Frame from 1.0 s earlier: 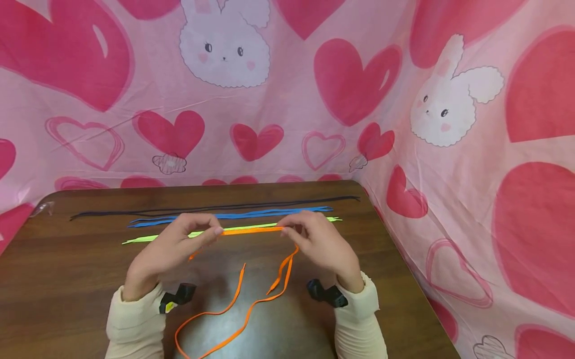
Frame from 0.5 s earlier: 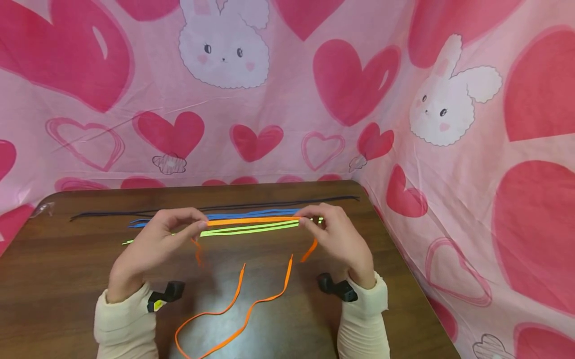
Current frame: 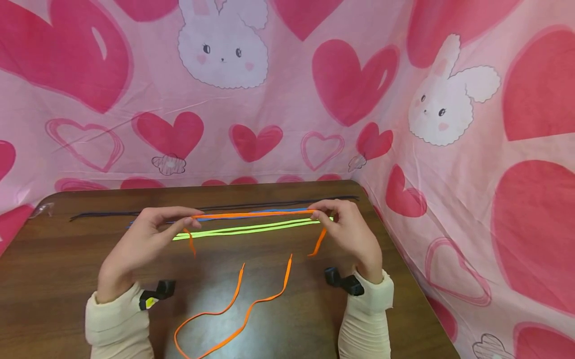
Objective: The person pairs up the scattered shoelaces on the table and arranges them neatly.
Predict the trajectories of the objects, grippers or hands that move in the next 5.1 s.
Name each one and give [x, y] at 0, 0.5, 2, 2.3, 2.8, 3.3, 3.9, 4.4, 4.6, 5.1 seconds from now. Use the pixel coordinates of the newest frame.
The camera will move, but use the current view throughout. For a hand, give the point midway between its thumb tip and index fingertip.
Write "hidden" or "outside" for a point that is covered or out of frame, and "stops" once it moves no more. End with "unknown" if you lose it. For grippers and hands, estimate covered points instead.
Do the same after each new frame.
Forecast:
orange shoelace: [254, 214] [252, 210] [240, 238] stops
left hand: [194, 221] [183, 215] [132, 251] [127, 253] [122, 261] [120, 258] [122, 258] [136, 256] [167, 266] [225, 289]
right hand: [310, 216] [320, 210] [341, 228] [344, 229] [344, 230] [343, 230] [343, 229] [341, 225] [328, 229] [293, 265]

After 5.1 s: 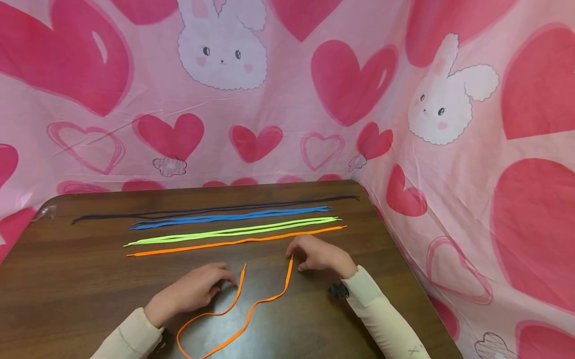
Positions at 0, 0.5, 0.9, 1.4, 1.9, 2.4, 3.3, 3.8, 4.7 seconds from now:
orange shoelace: [204, 357] [204, 358] outside outside [223, 355] [244, 330] [239, 255] [239, 252] [238, 246]
left hand: [226, 289] [238, 278] [236, 285] [229, 285] [208, 282] [166, 279] [121, 272] [119, 271] [115, 265]
right hand: [293, 265] [290, 274] [293, 277] [294, 271] [308, 259] [329, 253] [349, 247] [350, 241] [349, 236]

